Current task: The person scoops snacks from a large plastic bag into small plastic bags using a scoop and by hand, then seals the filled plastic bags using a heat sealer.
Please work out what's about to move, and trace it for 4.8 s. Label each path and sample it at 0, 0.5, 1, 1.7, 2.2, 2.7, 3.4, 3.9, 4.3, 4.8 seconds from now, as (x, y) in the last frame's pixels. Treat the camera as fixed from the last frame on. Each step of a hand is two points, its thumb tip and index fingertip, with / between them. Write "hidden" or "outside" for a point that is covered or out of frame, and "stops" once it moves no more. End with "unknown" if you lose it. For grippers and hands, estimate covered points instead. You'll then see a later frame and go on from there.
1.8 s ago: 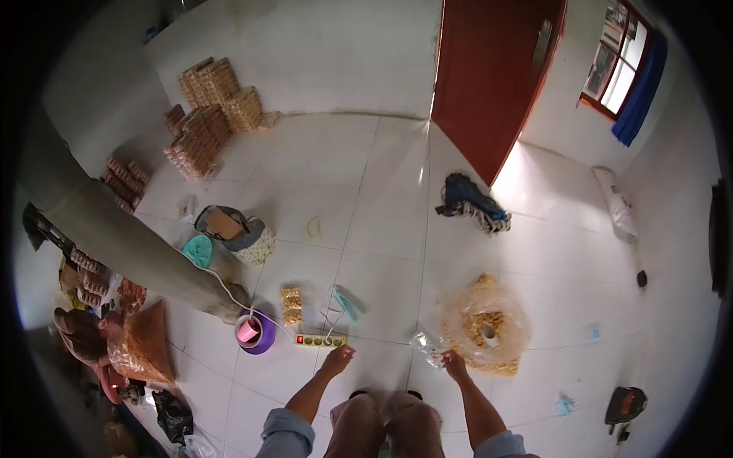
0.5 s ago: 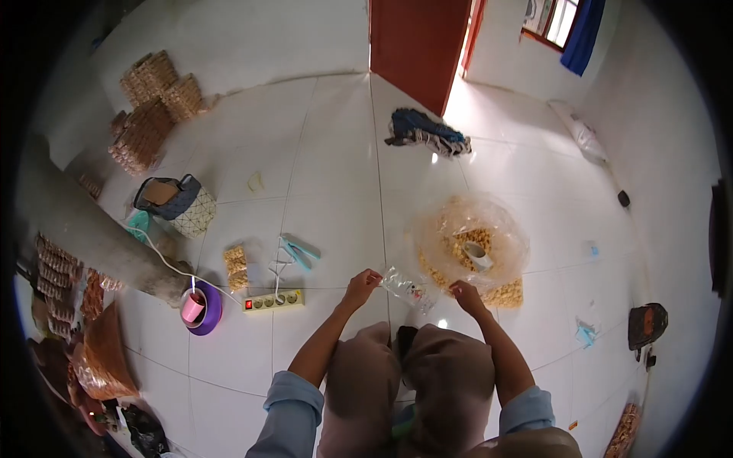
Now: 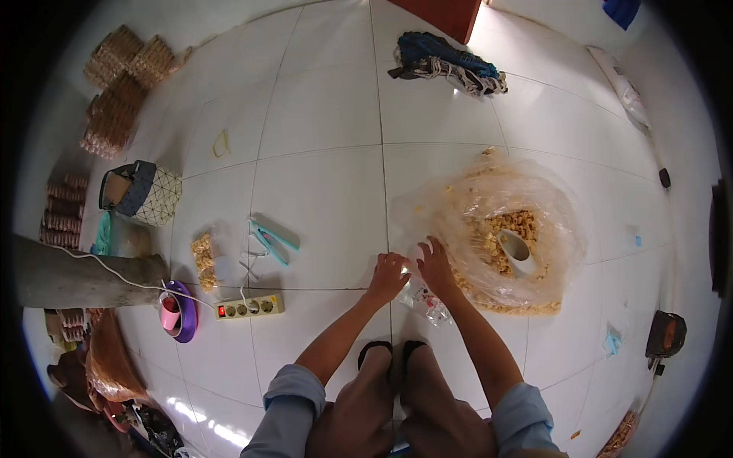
small clear plastic snack bag: hidden (410, 239) (439, 238) (467, 239) (467, 239) (467, 241) (466, 247) (492, 231) (509, 223) (512, 222)
white scoop: (517, 252) (517, 252) (517, 252) (517, 252) (517, 252) (510, 246) (504, 250) (534, 240) (558, 219) (550, 219)
left hand: (408, 276)/(408, 262) (410, 239)/(406, 232) (433, 234)/(426, 232) (471, 259)/(465, 222) (462, 256)/(473, 225) (472, 250)/(470, 236) (471, 256)/(466, 243) (500, 243)/(493, 223) (514, 240)/(509, 211) (515, 239)/(510, 209)
right hand: (420, 258)/(421, 241) (408, 249)/(426, 226) (446, 242)/(453, 222) (480, 239)/(482, 232) (478, 249)/(475, 236) (515, 252)/(529, 232) (501, 260)/(510, 237) (533, 257)/(549, 227) (573, 250)/(578, 202) (570, 239)/(564, 199)

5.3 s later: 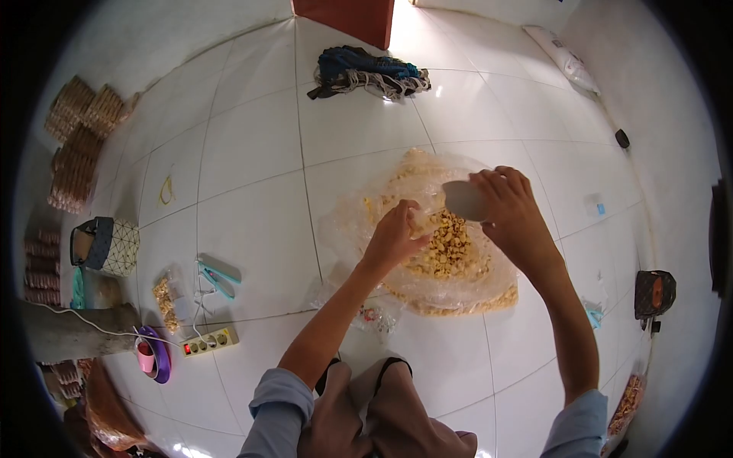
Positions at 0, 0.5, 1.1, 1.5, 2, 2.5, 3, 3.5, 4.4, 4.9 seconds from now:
small clear plastic snack bag: (421, 220) (403, 226) (411, 219) (416, 218) (414, 216) (417, 213) (440, 199) (445, 233) (447, 217) (453, 219)
white scoop: (465, 200) (435, 246) (468, 204) (453, 206) (468, 202) (437, 253) stops
left hand: (428, 236)/(415, 209) (419, 237)/(402, 217) (427, 230)/(410, 201) (425, 234)/(410, 202) (420, 234)/(403, 200) (422, 224)/(408, 198) (438, 194)/(422, 165) (446, 226)/(443, 215) (450, 221)/(447, 206) (456, 217)/(455, 201)
right hand: (493, 211)/(481, 178) (430, 260)/(439, 238) (479, 233)/(486, 184) (477, 226)/(462, 179) (479, 224)/(480, 185) (429, 223)/(443, 199) (464, 189)/(468, 185) (459, 218)/(465, 217) (445, 230)/(453, 213) (466, 209)/(469, 202)

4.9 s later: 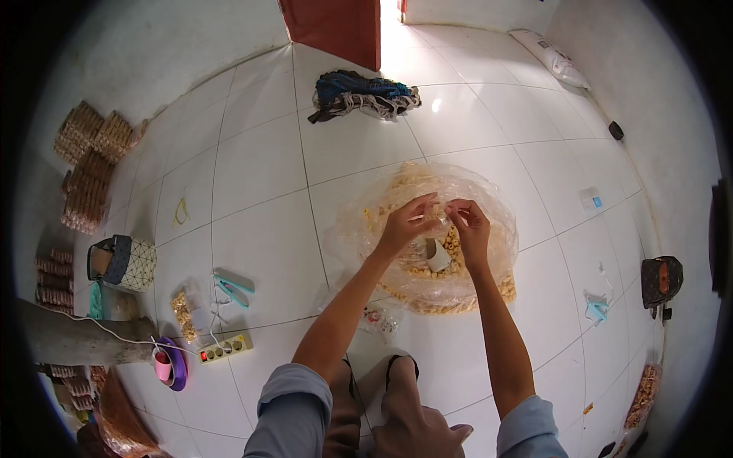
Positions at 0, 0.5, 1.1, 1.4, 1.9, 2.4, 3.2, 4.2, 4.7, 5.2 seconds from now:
small clear plastic snack bag: (436, 220) (444, 217) (342, 264) (200, 314) (140, 336) (134, 363) (189, 334) (199, 330) (205, 333) (204, 327)
light blue heat sealer: (231, 289) (231, 289) (231, 289) (231, 289) (231, 289) (231, 289) (231, 289) (272, 276) (272, 259) (276, 253)
left hand: (438, 217)/(437, 203) (442, 189)/(439, 186) (345, 276)/(334, 270) (194, 331)/(182, 269) (135, 337)/(129, 309) (135, 363)/(128, 347) (186, 335)/(184, 329) (196, 329)/(194, 323) (202, 332)/(199, 326) (200, 326)/(199, 320)
right hand: (448, 209)/(450, 204) (459, 190)/(461, 189) (356, 215)/(362, 215) (186, 276)/(199, 268) (120, 304)/(124, 294) (117, 347)/(117, 339) (233, 301)/(230, 280) (260, 299)/(261, 284) (274, 285)/(271, 275) (272, 275)/(283, 257)

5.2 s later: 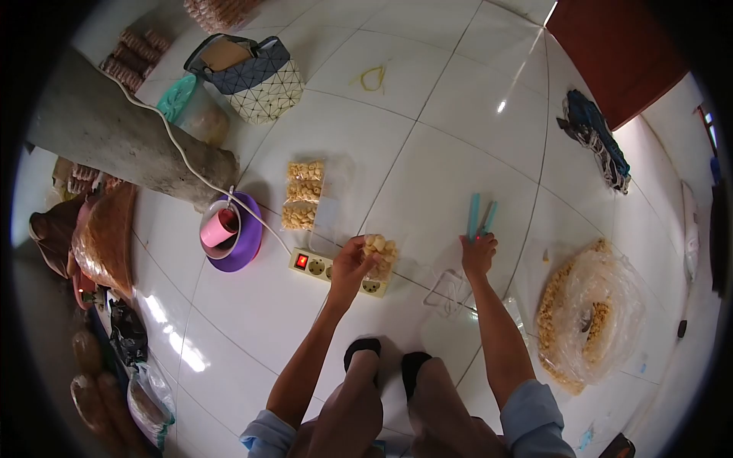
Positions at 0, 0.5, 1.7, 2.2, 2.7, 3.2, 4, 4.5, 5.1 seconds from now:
small clear plastic snack bag: (380, 255) (380, 233) (392, 259) (394, 258) (396, 260) (392, 260) (380, 251) (373, 257) (273, 290)
light blue heat sealer: (480, 219) (487, 215) (429, 244) (427, 242) (427, 245) (426, 244) (442, 225) (431, 226) (437, 235)
left hand: (377, 252)/(376, 240) (376, 227)/(377, 214) (398, 251)/(396, 236) (400, 253)/(397, 237) (400, 255)/(397, 241) (397, 253)/(394, 238) (381, 244)/(378, 238) (371, 246)/(369, 244) (257, 294)/(262, 277)
right hand: (464, 237)/(490, 232) (479, 230)/(481, 221) (435, 271)/(444, 251) (434, 264)/(440, 255) (435, 263)/(442, 256) (431, 269)/(438, 254) (439, 244)/(454, 234) (429, 243)/(448, 230) (277, 292)/(280, 256)

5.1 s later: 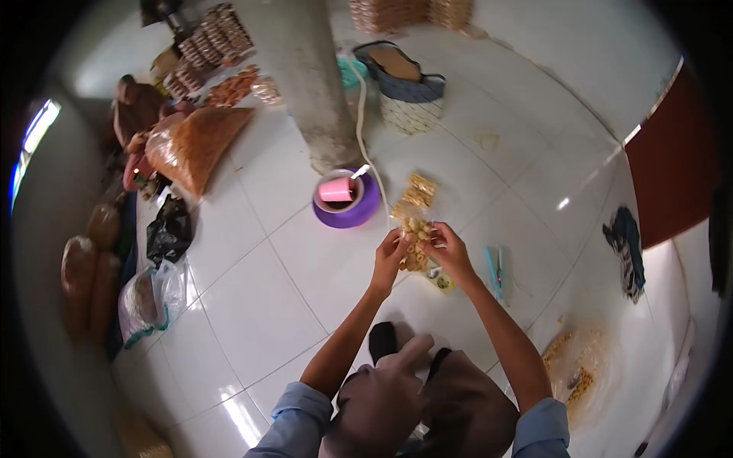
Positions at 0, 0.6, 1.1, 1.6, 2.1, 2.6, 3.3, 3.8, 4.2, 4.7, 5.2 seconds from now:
small clear plastic snack bag: (415, 242) (361, 258) stops
small clear plastic snack bag: hidden hidden hidden hidden hidden (544, 334) (594, 360) (598, 366) (599, 365) (592, 362) (592, 366)
left hand: (409, 238)/(410, 231) (355, 259)/(347, 254) (434, 249)/(435, 242) (567, 337)/(569, 333) (520, 331)/(517, 322) (552, 319)/(552, 317) (596, 360)/(606, 341) (595, 364)/(592, 359) (599, 369)/(598, 361) (585, 375)/(588, 357) (584, 370)/(595, 359)
right hand: (419, 244)/(428, 224) (369, 261)/(372, 252) (495, 305)/(495, 297) (578, 376)/(577, 371) (528, 337)/(532, 335) (544, 331)/(552, 326) (599, 361)/(602, 357) (605, 369)/(610, 367) (601, 372)/(603, 364) (597, 372)/(599, 366) (595, 375)/(600, 368)

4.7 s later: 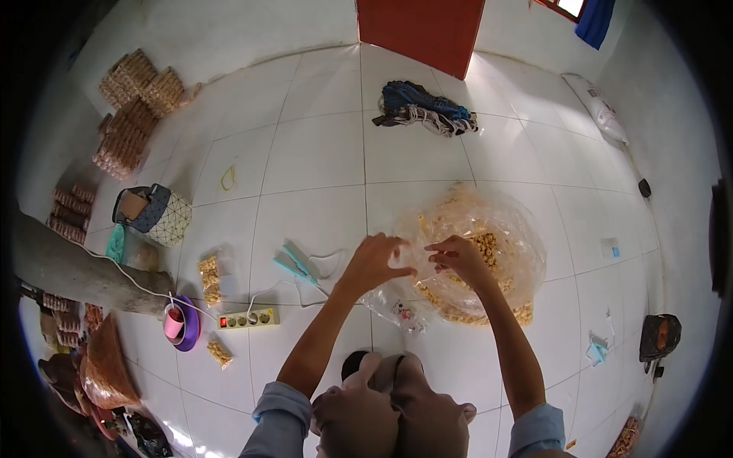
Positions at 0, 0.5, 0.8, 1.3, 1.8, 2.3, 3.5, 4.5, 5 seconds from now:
small clear plastic snack bag: (410, 258) (432, 251) (430, 255) (436, 266) (417, 263) (452, 239) (470, 243) (474, 231) (465, 224)
white scoop: hidden hidden (470, 260) (494, 263) (463, 259) (493, 248) (498, 241) (503, 228) (517, 224)
left hand: (414, 277)/(403, 257) (433, 260)/(428, 242) (433, 264)/(431, 246) (437, 274)/(437, 256) (423, 271)/(418, 255) (460, 253)/(454, 226) (477, 253)/(475, 228) (479, 244)/(474, 219) (470, 238)/(461, 214)
right hand: (430, 258)/(427, 250) (446, 254)/(444, 243) (471, 268)/(485, 251) (495, 272)/(503, 254) (457, 268)/(466, 248) (504, 264)/(505, 242) (516, 248)/(510, 226) (524, 237)/(517, 212) (532, 239)/(532, 212)

